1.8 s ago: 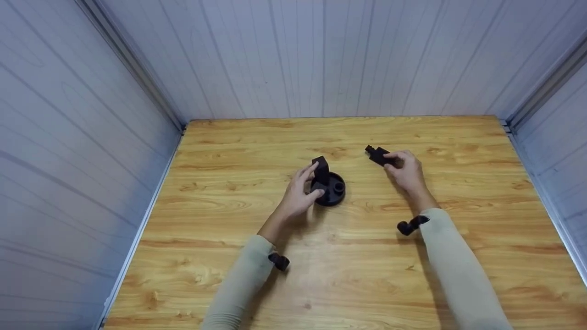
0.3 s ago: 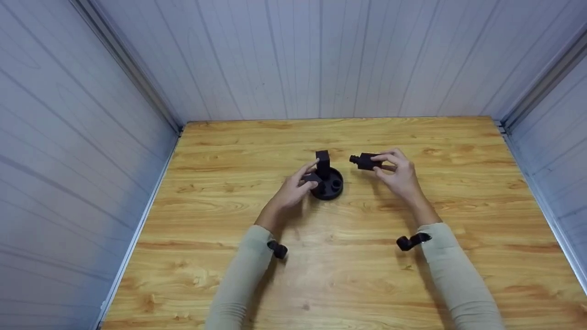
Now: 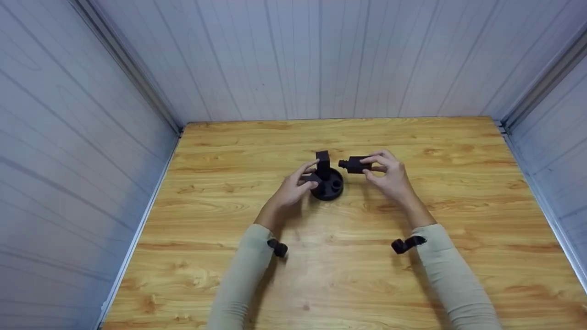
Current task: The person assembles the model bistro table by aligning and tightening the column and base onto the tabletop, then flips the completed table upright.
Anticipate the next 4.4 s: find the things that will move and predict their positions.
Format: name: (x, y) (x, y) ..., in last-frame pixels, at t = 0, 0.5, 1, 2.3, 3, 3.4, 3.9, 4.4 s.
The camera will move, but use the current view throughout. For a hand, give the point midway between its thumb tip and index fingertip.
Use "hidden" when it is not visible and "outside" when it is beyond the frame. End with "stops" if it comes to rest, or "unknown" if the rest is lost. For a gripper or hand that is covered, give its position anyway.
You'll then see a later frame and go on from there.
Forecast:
black leg with threaded tip: (356, 165) (348, 168) (346, 174) (340, 173) (341, 173) (340, 176) stops
right hand: (359, 165) (350, 166) (344, 166) (334, 167) (336, 167) (336, 171) (331, 177) (338, 181)

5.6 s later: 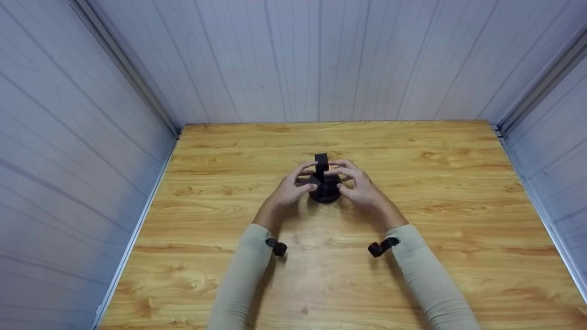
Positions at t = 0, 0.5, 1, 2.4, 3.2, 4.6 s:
black leg with threaded tip: (334, 180) (337, 177) (338, 178) (340, 182) (341, 183) (343, 168)
right hand: (327, 177) (329, 173) (334, 174) (332, 180) (339, 183) (347, 166)

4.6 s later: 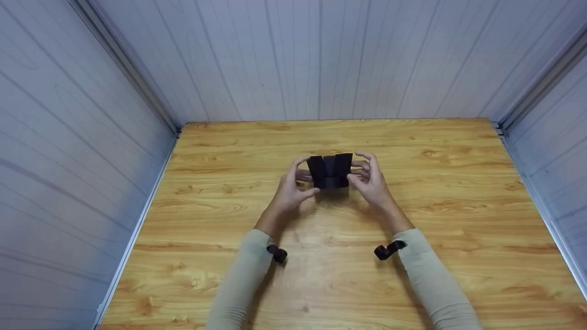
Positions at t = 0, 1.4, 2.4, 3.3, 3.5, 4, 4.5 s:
black round tabletop with two attached legs: (330, 180) (333, 172) (334, 174) (337, 171) stops
black leg with threaded tip: (343, 166) (346, 154) (345, 154) (360, 168) (362, 172) (368, 179) (368, 180)
left hand: (312, 172) (317, 170) (318, 171) (323, 170) stops

